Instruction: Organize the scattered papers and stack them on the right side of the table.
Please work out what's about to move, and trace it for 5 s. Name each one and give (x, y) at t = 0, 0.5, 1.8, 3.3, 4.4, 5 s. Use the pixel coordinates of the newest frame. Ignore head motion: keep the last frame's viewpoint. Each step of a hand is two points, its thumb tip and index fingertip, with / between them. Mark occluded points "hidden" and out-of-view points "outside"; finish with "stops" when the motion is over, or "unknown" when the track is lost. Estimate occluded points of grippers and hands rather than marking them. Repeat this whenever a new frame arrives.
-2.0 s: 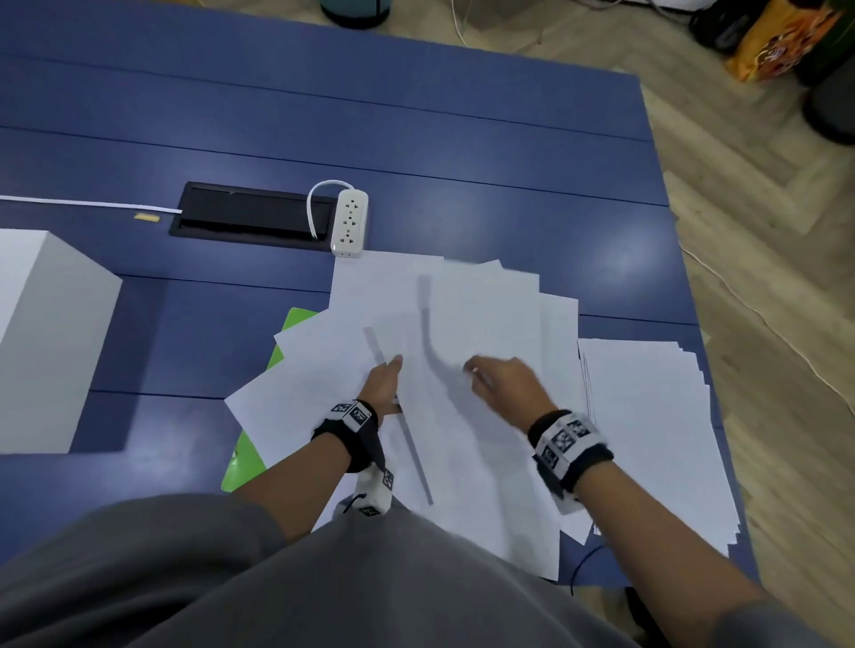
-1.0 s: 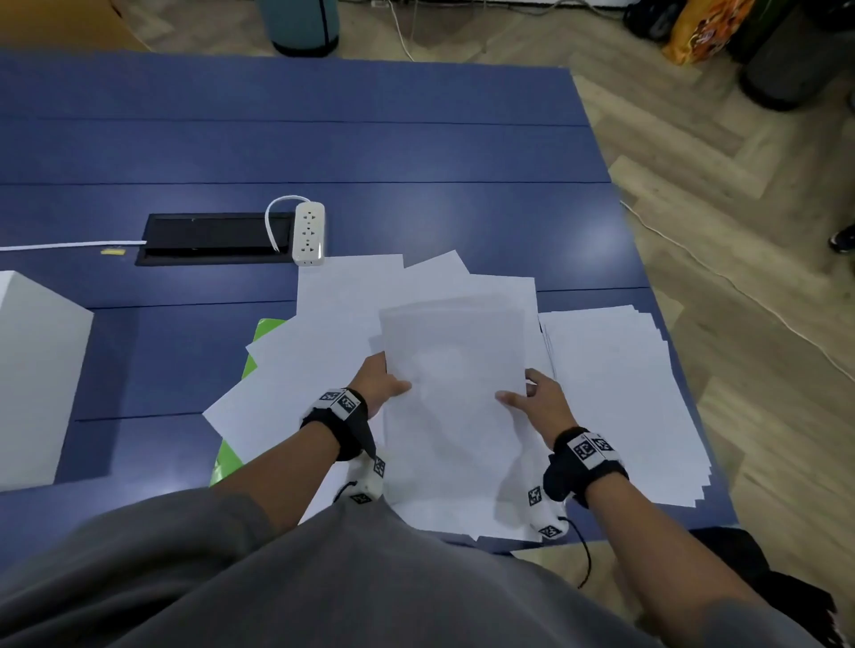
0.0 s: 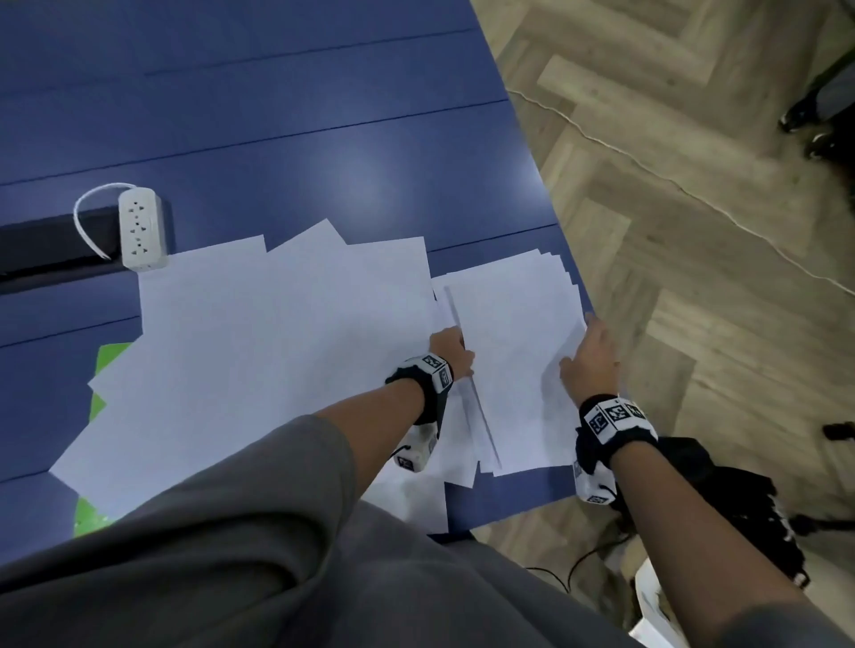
white paper sheet: hidden hidden (384, 423) (377, 333) (177, 447) (145, 441)
left hand: (467, 356)/(464, 354) (450, 345)/(453, 342) (337, 398)/(332, 351) (298, 378)/(286, 359) (116, 467)/(114, 461) (92, 467)/(110, 459)
right hand: (565, 360)/(587, 322) (481, 392)/(479, 345) (379, 408)/(391, 367) (439, 349)/(425, 338) (245, 391)/(283, 333) (277, 389)/(276, 344)

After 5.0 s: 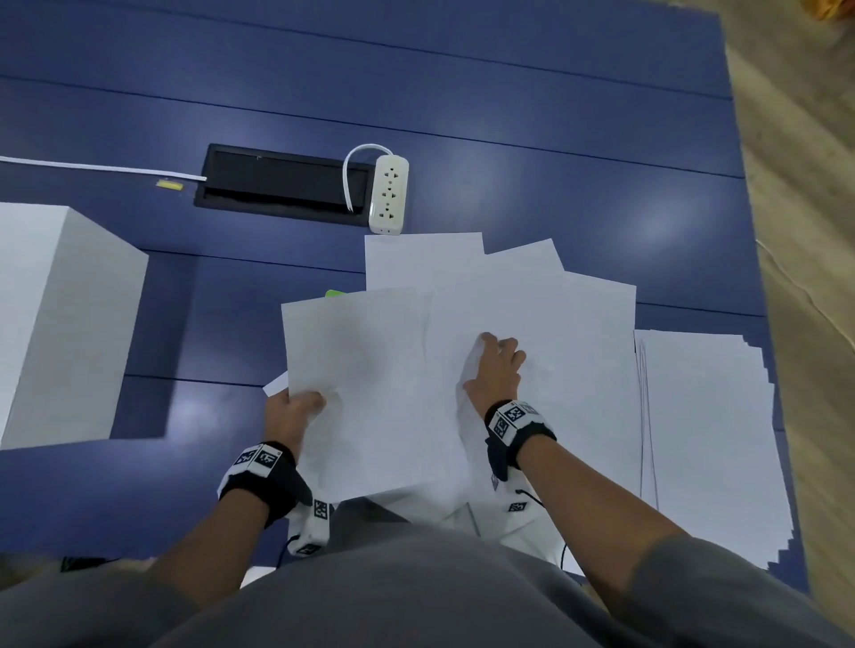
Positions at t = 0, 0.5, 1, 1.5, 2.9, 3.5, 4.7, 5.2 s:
white paper sheet: (361, 394) (350, 393) (390, 393) (377, 389) hidden hidden hidden hidden
white paper sheet: (427, 274) (459, 315) (525, 307) (452, 382) (674, 448) (708, 446) (710, 437) (710, 437)
left hand: (322, 403)/(325, 398) (319, 410)/(322, 406) (366, 398)/(371, 383) (389, 373)/(400, 373) (616, 436)/(603, 410) (677, 433)/(662, 407) (536, 395)/(500, 346) (537, 421)/(509, 352)
right hand: (471, 384)/(481, 342) (529, 356)/(523, 352) (592, 372)/(585, 366) (516, 404)/(519, 404) (717, 452)/(728, 443) (762, 460)/(775, 437) (649, 450)/(665, 407) (656, 452)/(663, 409)

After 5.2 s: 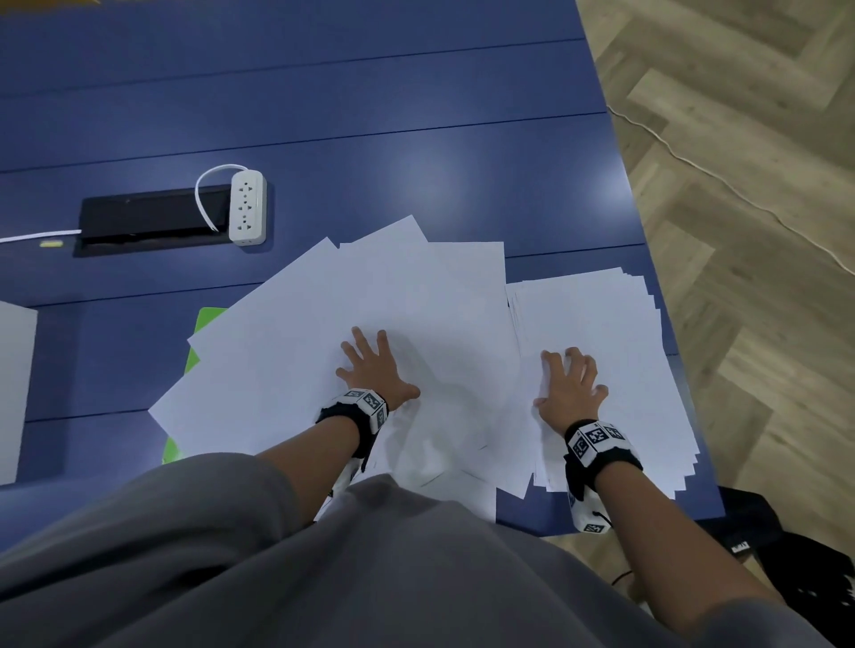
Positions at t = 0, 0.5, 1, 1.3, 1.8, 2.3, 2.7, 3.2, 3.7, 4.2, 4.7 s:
white paper sheet: hidden (394, 362) (343, 356) (355, 333) (298, 237) (298, 237) (298, 237) (298, 237) (341, 235) (357, 251) (264, 323)
white paper sheet: hidden hidden hidden hidden (372, 411) (378, 410) (381, 376) (337, 356) (318, 378) (316, 376) (320, 423)
left hand: (415, 393)/(378, 332) (377, 391)/(376, 331) (335, 335)/(300, 268) (264, 343)/(247, 301) (341, 393)/(327, 361) (333, 385)/(328, 362) (331, 364)/(296, 338) (306, 354)/(311, 348) (271, 369)/(273, 367) (274, 365)/(275, 366) (261, 341)/(285, 349)
right hand: (543, 401)/(546, 357) (530, 395)/(548, 359) (478, 373)/(479, 349) (408, 383)/(442, 342) (401, 394)/(423, 347) (415, 363)/(419, 361) (430, 342)/(417, 329) (392, 335)/(381, 319) (383, 352)/(396, 285) (408, 326)/(409, 315) (326, 386)/(313, 368)

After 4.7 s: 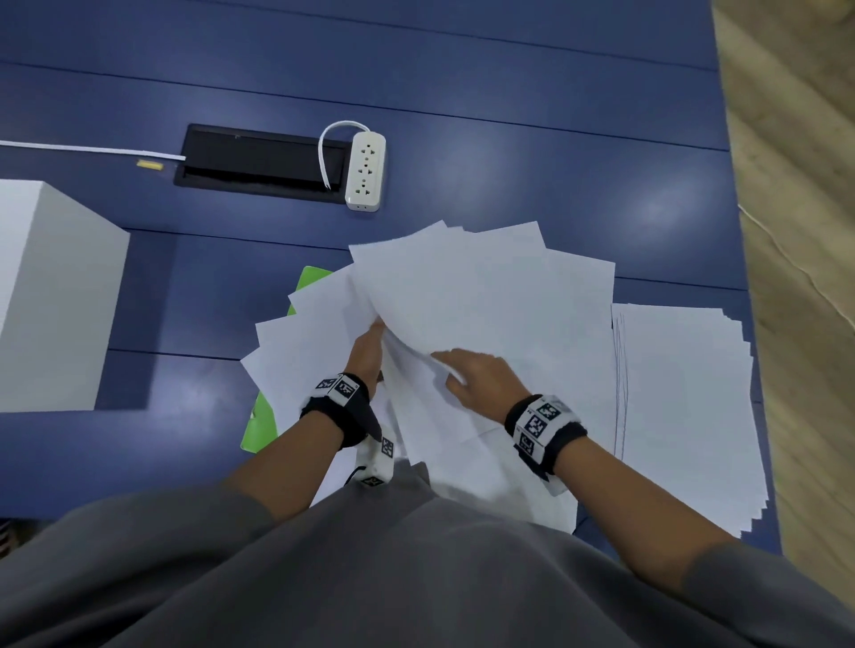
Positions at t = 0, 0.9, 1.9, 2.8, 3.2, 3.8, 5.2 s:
white paper sheet: (448, 307) (505, 364) (685, 414) stops
white paper sheet: hidden hidden hidden hidden (531, 320) (516, 313) (440, 339)
left hand: (382, 315)/(393, 325) (466, 355)/(455, 327) (630, 396)/(633, 392) (616, 393)/(617, 375) (541, 339)/(549, 292) (515, 348)/(533, 290) (383, 309)/(389, 292)
right hand: (447, 374)/(431, 353) (548, 362)/(574, 339) (738, 417)/(762, 377) (638, 412)/(651, 368) (639, 416)/(644, 372) (638, 418)/(644, 375) (508, 481)/(512, 441)

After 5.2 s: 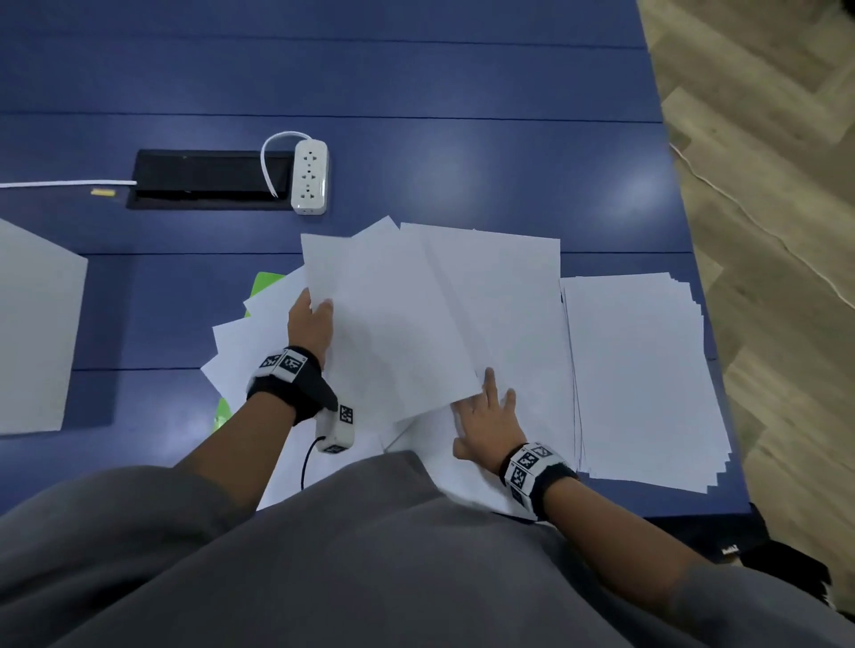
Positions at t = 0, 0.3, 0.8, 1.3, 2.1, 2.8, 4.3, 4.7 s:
white paper sheet: (387, 327) (368, 354) (359, 379) (383, 384) hidden hidden hidden hidden
white paper sheet: (508, 387) (504, 401) (472, 350) (466, 372) (460, 367) (578, 356) (642, 378) (642, 378)
left hand: (327, 303)/(334, 287) (309, 331)/(317, 322) (303, 342)/(312, 337) (379, 337)/(388, 319) (411, 369)/(401, 335) (533, 351)/(526, 324) (534, 351)/(525, 292) (522, 348)/(531, 307)
right hand: (470, 460)/(473, 422) (475, 449)/(473, 414) (499, 337)/(498, 351) (417, 343)/(420, 362) (510, 359)/(516, 339) (623, 343)/(631, 329) (578, 371)/(591, 334) (579, 372)/(590, 335)

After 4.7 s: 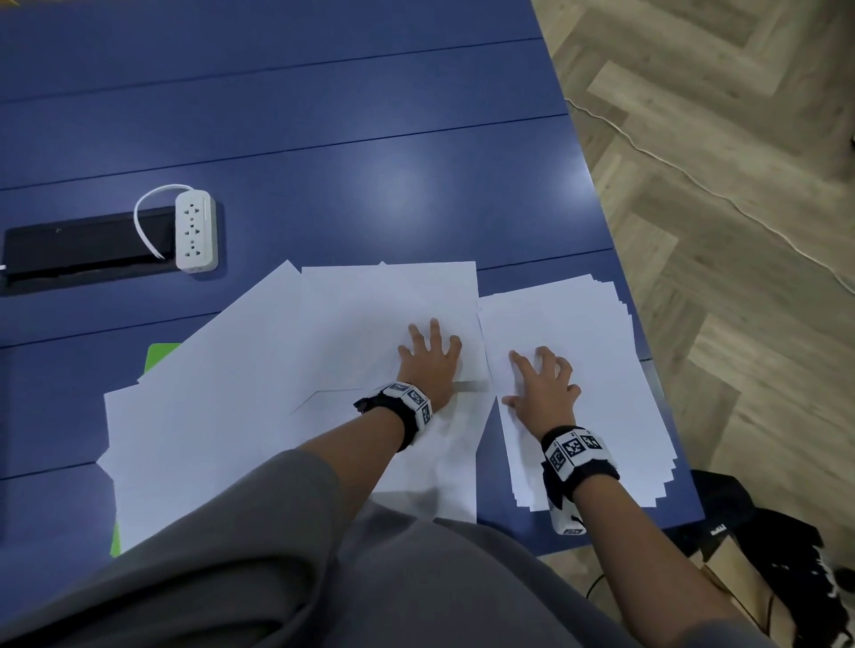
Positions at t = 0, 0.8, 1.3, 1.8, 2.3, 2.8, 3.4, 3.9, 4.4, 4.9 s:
white paper sheet: (394, 325) (390, 363) (324, 429) (311, 429) (324, 491) hidden hidden hidden hidden hidden
white paper sheet: hidden hidden (415, 349) (390, 311) (289, 391) (328, 457) (361, 454) (368, 444) (465, 414) (557, 395)
left hand: (444, 381)/(449, 335) (335, 300)/(344, 287) (253, 388)/(259, 369) (259, 388)/(262, 372) (275, 404)/(268, 389) (291, 410)/(285, 396) (299, 438)/(293, 411) (324, 446)/(320, 415) (406, 419)/(418, 386) (499, 395)/(502, 387)
right hand: (507, 397)/(514, 355) (478, 398)/(483, 374) (441, 351)/(463, 350) (454, 268)/(447, 256) (334, 440)/(303, 466) (355, 526)/(341, 561) (354, 497)/(384, 500) (427, 418)/(431, 399) (492, 392)/(514, 368) (610, 373)/(627, 351)

